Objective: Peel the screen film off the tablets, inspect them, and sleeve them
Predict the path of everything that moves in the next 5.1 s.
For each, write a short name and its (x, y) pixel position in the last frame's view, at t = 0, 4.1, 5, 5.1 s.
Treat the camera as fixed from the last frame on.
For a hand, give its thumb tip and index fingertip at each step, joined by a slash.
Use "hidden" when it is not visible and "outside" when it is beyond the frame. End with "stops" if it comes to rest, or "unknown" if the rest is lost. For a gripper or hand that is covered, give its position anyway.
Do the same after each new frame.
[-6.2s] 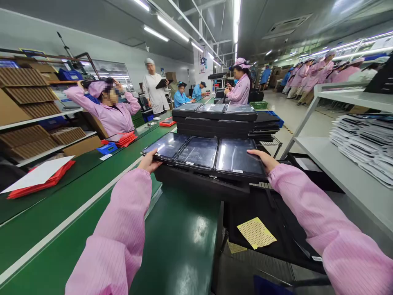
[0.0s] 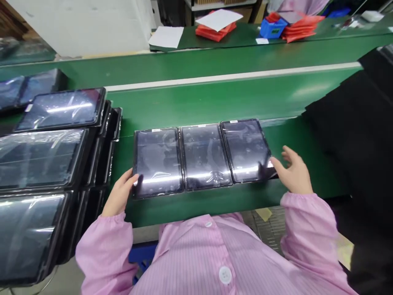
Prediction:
black tablet: (205, 156) (197, 150) stops
black tablet: (247, 150) hidden (237, 126) (237, 126)
clear screen film: (158, 161) hidden (194, 161) (195, 164)
clear screen film: (205, 156) (196, 156) stops
left hand: (139, 173)/(138, 166) (142, 198)/(129, 173) (144, 198)/(133, 177) (144, 197)/(133, 177)

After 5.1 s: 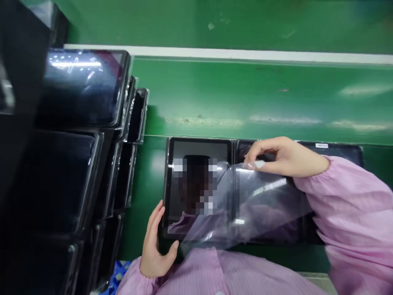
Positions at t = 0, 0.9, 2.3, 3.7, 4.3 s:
clear screen film: (246, 201) (196, 191) (200, 190) stops
clear screen film: (273, 209) (273, 209) (273, 209) (257, 190) (265, 192)
left hand: (174, 234)/(163, 207) (169, 226)/(161, 207) (253, 249)/(257, 225) (251, 247)/(253, 242) (233, 227)/(228, 198)
right hand: (249, 170)/(250, 166) (204, 160)/(184, 134) (286, 151)/(276, 141) (304, 154)/(290, 145) (301, 169)/(300, 165)

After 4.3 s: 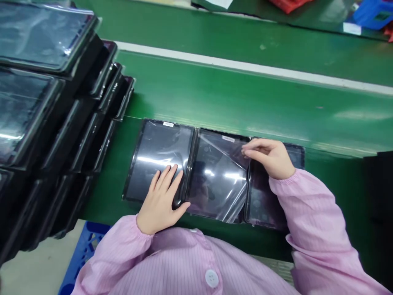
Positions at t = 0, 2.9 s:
black tablet: (273, 188) (258, 185)
clear screen film: (219, 174) (214, 157)
right hand: (243, 152)/(244, 149) (322, 162)/(317, 160)

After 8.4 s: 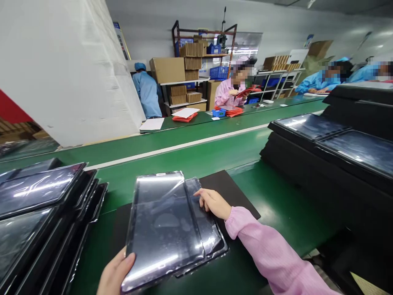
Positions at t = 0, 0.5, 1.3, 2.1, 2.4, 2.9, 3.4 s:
black tablet: (163, 228) (183, 207) (190, 219) (188, 206) (183, 195) (178, 194) (176, 196)
black tablet: (206, 225) (194, 248) (198, 258) (162, 216) (179, 168) (172, 157) (179, 194)
black tablet: (215, 250) (215, 250) (215, 269) (141, 251) (165, 172) (139, 159) (154, 193)
clear screen film: (163, 228) (183, 207) (190, 219) (188, 206) (183, 195) (178, 194) (172, 197)
clear screen film: (206, 225) (194, 248) hidden hidden hidden hidden hidden
left hand: (141, 243)/(147, 240) (169, 228)/(160, 217) (174, 215)/(165, 210) (175, 201)/(173, 196) (162, 195)/(156, 192) (150, 187)/(160, 193) (168, 178)/(181, 178)
right hand: (199, 189)/(195, 199) (190, 190)/(196, 192) (201, 205)/(206, 200) (196, 193)/(194, 192) (188, 201)/(195, 191) (184, 195)/(189, 181) (165, 184)/(173, 151)

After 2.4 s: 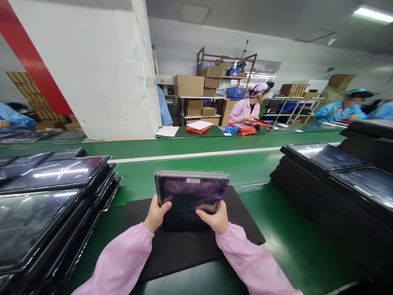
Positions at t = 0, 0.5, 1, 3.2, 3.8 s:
black tablet: (190, 201) (186, 199) (183, 201) (180, 193) (180, 192)
black tablet: (191, 175) (186, 163) (187, 199) (185, 192) (186, 191)
black tablet: (192, 172) (178, 159) (178, 188) (185, 179) (189, 180)
clear screen film: (190, 201) (186, 199) (179, 201) (177, 193) (177, 192)
left hand: (172, 197)/(165, 194) (162, 188)/(169, 195) (177, 183)/(189, 186) (176, 180)/(188, 183) (175, 181)/(188, 183)
right hand: (195, 207)/(202, 200) (193, 200)/(198, 188) (177, 187)/(188, 159) (184, 169)/(184, 158) (185, 169)/(185, 157)

